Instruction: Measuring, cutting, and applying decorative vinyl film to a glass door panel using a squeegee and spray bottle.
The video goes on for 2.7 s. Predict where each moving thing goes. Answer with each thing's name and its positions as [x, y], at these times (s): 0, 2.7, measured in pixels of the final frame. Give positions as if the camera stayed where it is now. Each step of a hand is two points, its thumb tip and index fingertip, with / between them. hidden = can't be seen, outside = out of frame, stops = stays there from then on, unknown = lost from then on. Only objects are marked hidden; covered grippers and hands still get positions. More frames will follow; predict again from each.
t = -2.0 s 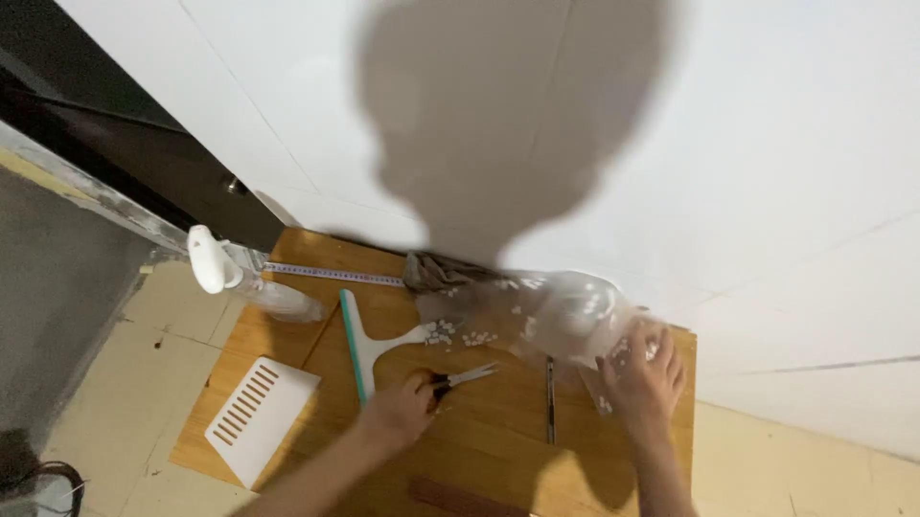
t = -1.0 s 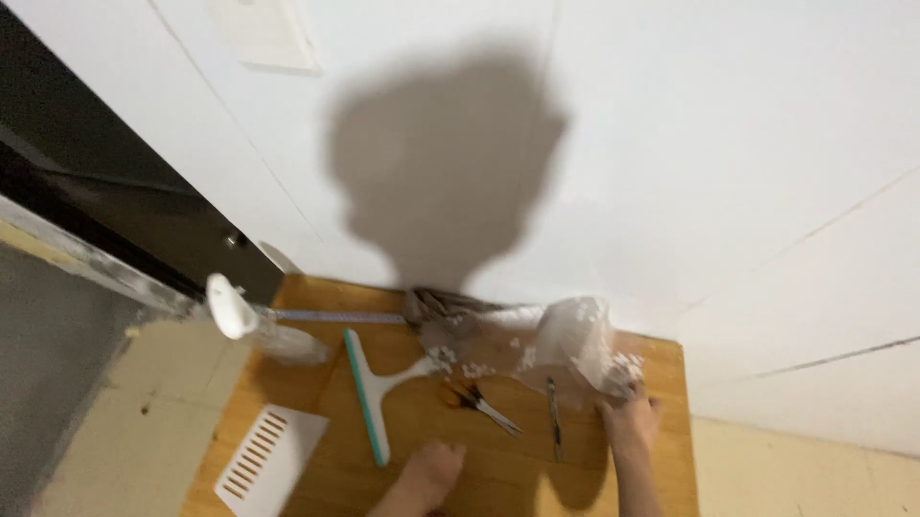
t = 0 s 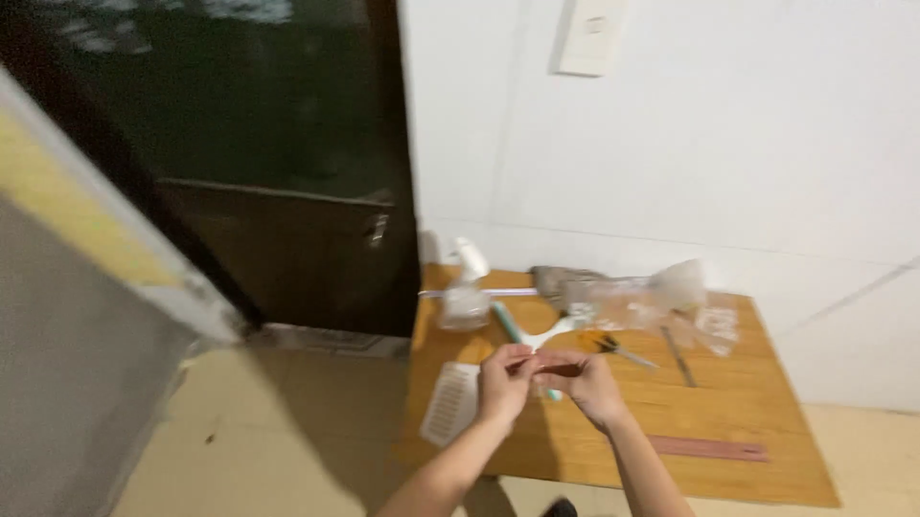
left hand: [536, 361]/[531, 352] [683, 428]/[680, 435]
right hand: [536, 381]/[533, 359] [792, 371]/[795, 376]

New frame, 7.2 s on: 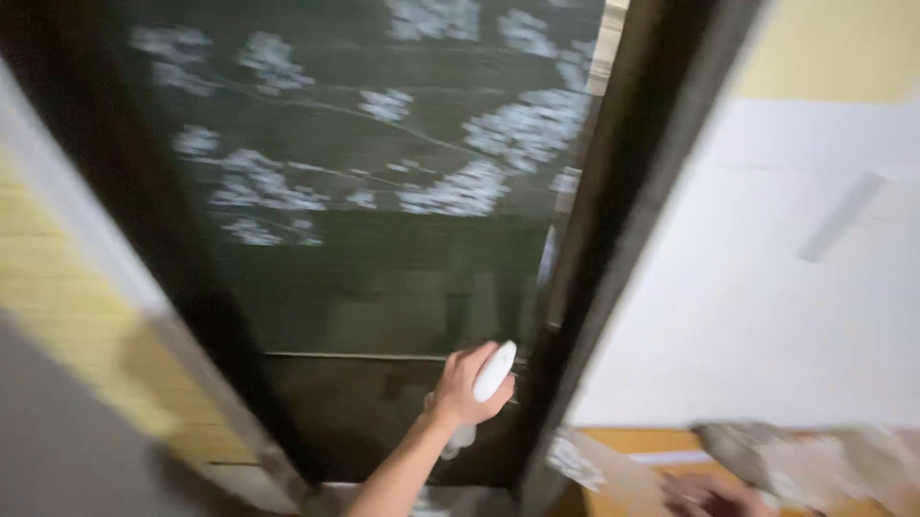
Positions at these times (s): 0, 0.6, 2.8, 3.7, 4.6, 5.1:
white slotted plastic scraper: hidden outside [397, 389] [332, 271] [363, 251] [343, 253]
clear spray bottle with white trigger: [471, 402] [710, 483] hidden hidden hidden hidden
small floral vinyl film strip: [611, 471] outside [360, 244] [361, 235] stops
left hand: [509, 377]/[502, 358] [745, 484]/[713, 438] [381, 387]/[374, 387] [332, 284]/[335, 276] [368, 272]/[363, 284] [343, 274]/[344, 280]
right hand: [679, 510]/[676, 491] outside [386, 246]/[398, 245] [392, 239]/[401, 233] [423, 253]/[400, 240] [430, 264]/[405, 243]

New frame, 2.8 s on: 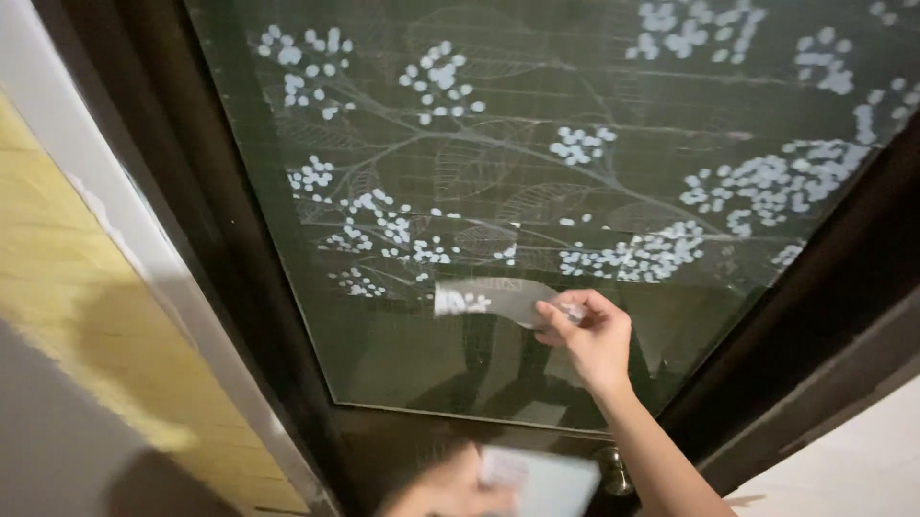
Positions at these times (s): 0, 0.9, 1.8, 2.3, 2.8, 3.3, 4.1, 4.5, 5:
white slotted plastic scraper: [536, 483] [476, 337] [514, 314] [495, 317] [488, 312] [420, 321] [359, 354] [414, 359] [432, 448]
left hand: [519, 480]/[502, 475] [466, 348]/[466, 336] [508, 334]/[498, 347] [483, 338]/[479, 343] [481, 336]/[478, 342] [418, 343]/[415, 349] [352, 374]/[348, 367] [402, 364]/[395, 350] [390, 372]/[413, 345]
right hand: [541, 307]/[554, 306] [538, 295]/[551, 288] [583, 317]/[560, 302] [582, 327]/[560, 303] [580, 330]/[557, 304] [528, 337]/[503, 311] [415, 327]/[396, 300] [540, 301]/[585, 275] [518, 315]/[534, 318]

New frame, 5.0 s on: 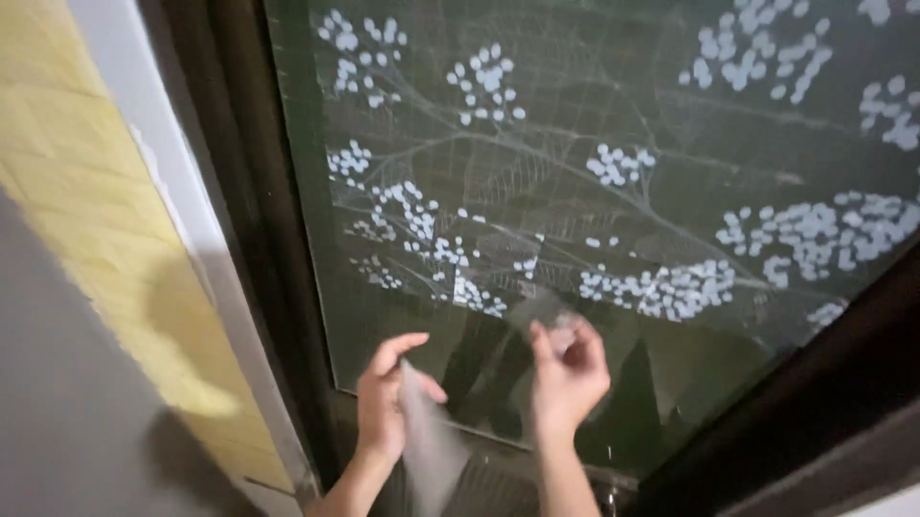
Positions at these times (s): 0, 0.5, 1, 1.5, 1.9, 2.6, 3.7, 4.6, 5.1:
white slotted plastic scraper: [430, 445] [432, 450] [456, 374] [455, 354] [460, 368] [473, 329] [552, 330] [473, 379] [485, 361]
small floral vinyl film strip: [517, 303] [527, 336] [528, 309] [520, 302] [521, 300] stops
left hand: [399, 360]/[426, 338] [494, 359]/[517, 368] [475, 290]/[473, 296] [466, 277]/[452, 283] [451, 291]/[441, 290] [450, 332]/[428, 335] [537, 345]/[522, 357] [518, 337]/[509, 291] [522, 327]/[510, 290]
right hand: [539, 325]/[555, 330] [523, 390]/[526, 373] [551, 323]/[568, 312] [563, 310]/[578, 311] [582, 311]/[614, 315] [590, 326]/[602, 327] [615, 327]/[625, 332] [528, 345]/[533, 306] [529, 339]/[536, 304]

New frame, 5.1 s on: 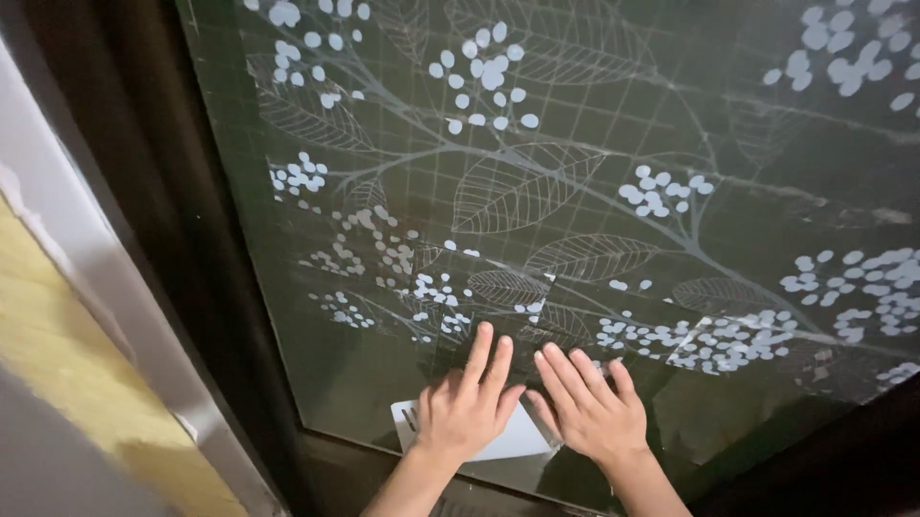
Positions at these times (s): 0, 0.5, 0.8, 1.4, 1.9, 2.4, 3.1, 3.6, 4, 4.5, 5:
white slotted plastic scraper: [477, 428] [479, 427] [469, 417] [468, 410] [469, 434] [402, 432] [411, 454] [493, 427] [460, 354] outside outside
left hand: [521, 383]/[506, 339] [520, 381]/[506, 337] [503, 376]/[476, 332] [501, 371]/[468, 331] [497, 381]/[464, 334] [436, 399]/[435, 352] [449, 390]/[432, 386] [481, 357]/[475, 356] [474, 340]/[446, 319] outside outside
right hand: [528, 393]/[537, 354] [529, 397]/[545, 354] [535, 398]/[562, 354] [535, 394]/[566, 357] [513, 400]/[525, 358] [476, 368]/[464, 326] [543, 412]/[517, 359] [540, 455]/[563, 419] [573, 486]/[583, 452] outside outside

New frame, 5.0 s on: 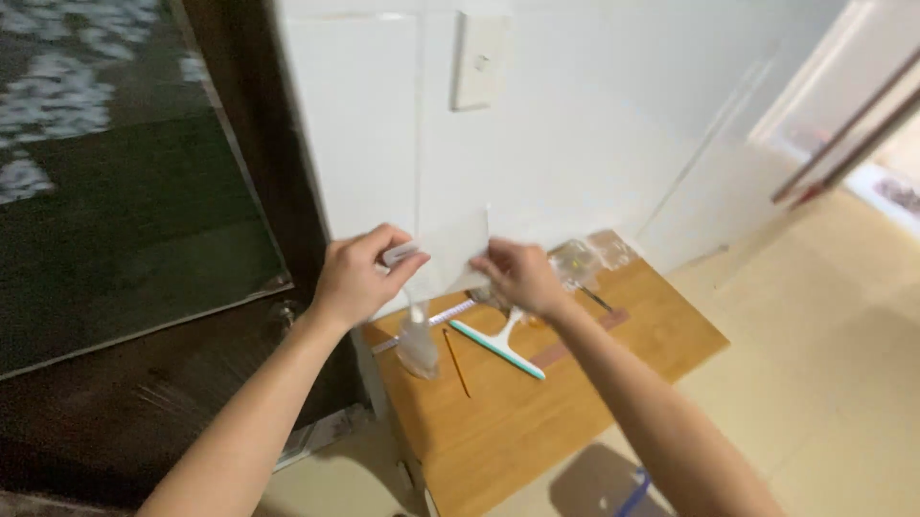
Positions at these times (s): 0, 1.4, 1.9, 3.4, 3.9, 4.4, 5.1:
orange-handled scissors: [556, 314] [556, 314] [556, 314] [570, 302] [624, 293] [613, 279] [589, 285]
white slotted plastic scraper: [438, 261] [632, 190] [606, 196] [542, 311] [591, 222] [601, 218] [606, 235]
left hand: [419, 255]/[407, 245] [638, 206]/[615, 214] [613, 212]/[575, 218] [530, 316]/[515, 300] [586, 234]/[574, 234] [595, 227]/[583, 228] [598, 240]/[576, 245]
right hand: [470, 259]/[488, 265] [648, 204]/[651, 189] [618, 217]/[633, 198] [586, 297]/[591, 305] [606, 261]/[607, 273] [604, 256]/[603, 276] [596, 276]/[592, 289]

